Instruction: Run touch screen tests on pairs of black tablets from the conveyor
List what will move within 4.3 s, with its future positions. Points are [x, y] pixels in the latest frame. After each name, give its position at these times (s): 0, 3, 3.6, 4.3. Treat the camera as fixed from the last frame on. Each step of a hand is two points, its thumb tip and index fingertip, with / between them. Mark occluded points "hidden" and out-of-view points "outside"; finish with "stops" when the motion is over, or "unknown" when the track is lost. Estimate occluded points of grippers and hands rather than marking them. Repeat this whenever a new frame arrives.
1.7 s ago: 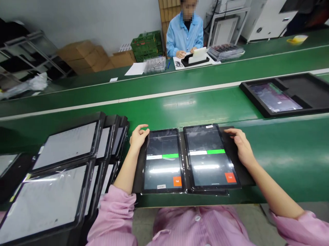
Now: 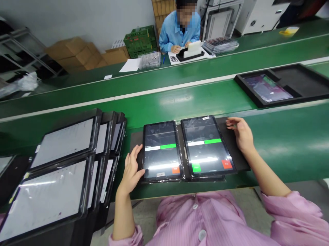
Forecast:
black foam tray with two tablets: [189, 149] [295, 124] [300, 122] [300, 122]
right hand: [239, 124]/[226, 121] [272, 154]/[272, 154] [307, 136]/[322, 134] [206, 141]/[211, 130]

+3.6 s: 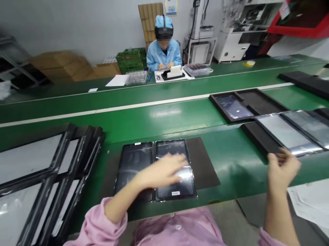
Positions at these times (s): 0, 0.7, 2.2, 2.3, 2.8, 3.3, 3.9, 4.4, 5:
left hand: [183, 176]/[189, 166] [154, 147]/[151, 137] [115, 169]/[117, 155] [117, 170]/[117, 155] [117, 174]/[117, 155] [125, 172]/[115, 154] [122, 177]/[117, 156] stops
right hand: [264, 152]/[275, 150] [184, 157]/[190, 146] [195, 155]/[193, 145] [197, 154]/[194, 145] [206, 153]/[203, 143] [201, 156]/[198, 146] [186, 171]/[183, 171] [170, 188]/[165, 180] [168, 191]/[162, 180]

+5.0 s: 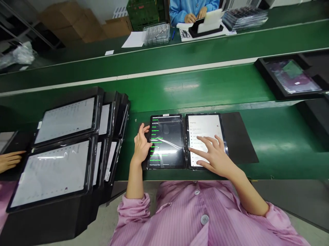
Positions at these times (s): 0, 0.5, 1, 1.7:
left hand: [150, 144]/[144, 122] [153, 145]/[146, 123] [151, 142]/[145, 123] [150, 137]/[144, 123]
right hand: [196, 160]/[189, 150] [220, 151]/[212, 146] [204, 156]/[200, 147] [206, 154]/[200, 147]

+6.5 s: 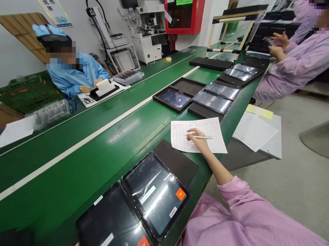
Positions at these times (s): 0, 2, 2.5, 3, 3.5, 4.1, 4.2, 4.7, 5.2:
white pen: [202, 137] [213, 142] [209, 143] [208, 144] [208, 144] [197, 126] [195, 125] [198, 124] [232, 138]
right hand: [186, 134]/[187, 136] [199, 144]/[204, 150] [195, 147]/[202, 151] [195, 148]/[202, 153] [196, 148]/[203, 152] [187, 129]/[194, 132] [185, 128]/[191, 131] [188, 126]/[193, 130] [225, 135]/[231, 133]

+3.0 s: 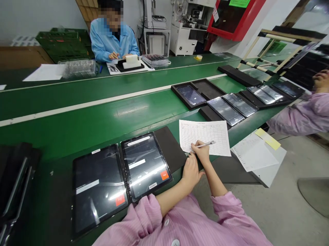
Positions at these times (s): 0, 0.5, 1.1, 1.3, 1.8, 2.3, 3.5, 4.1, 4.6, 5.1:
printed paper form: [205, 138] [205, 138] [205, 138] [205, 138] [205, 138] [204, 139] hidden [239, 157] stops
white pen: [205, 144] [206, 145] [201, 126] [200, 125] [203, 125] [227, 151] hidden [265, 154] hidden hidden
left hand: [204, 171]/[195, 155] [204, 171]/[195, 156] [203, 172]/[194, 155] [202, 172]/[194, 156] [201, 172]/[194, 156] [202, 169]/[196, 153] [200, 167]/[199, 153] [200, 167]/[198, 155] [155, 187]/[161, 177] [68, 218]/[57, 203]
right hand: [192, 144]/[196, 150] [192, 144]/[197, 150] [191, 125]/[197, 129] [190, 123]/[194, 128] [193, 122]/[196, 127] [224, 144]/[230, 145] unknown

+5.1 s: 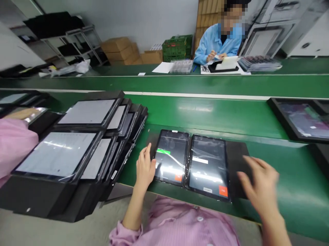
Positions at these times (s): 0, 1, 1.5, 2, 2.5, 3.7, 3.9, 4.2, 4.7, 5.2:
black tablet in plastic film: [171, 157] [171, 157] [171, 157] [173, 154] [173, 151] [172, 154] stops
left hand: [154, 157]/[150, 144] [184, 144]/[188, 131] [175, 134]/[178, 133] [189, 129]/[179, 133] [183, 130]/[177, 130] [187, 141]/[183, 131] [188, 141]/[184, 131] [188, 138]/[184, 132] [178, 137]/[177, 129] [176, 165]/[174, 149]
right hand: [239, 174]/[240, 158] [216, 142]/[213, 138] [221, 135]/[213, 139] [210, 130]/[210, 136] [215, 137]/[213, 135] [224, 153]/[224, 152] [225, 153]/[225, 154] [227, 153]/[226, 151] [235, 159]/[229, 155] [225, 169]/[216, 161]

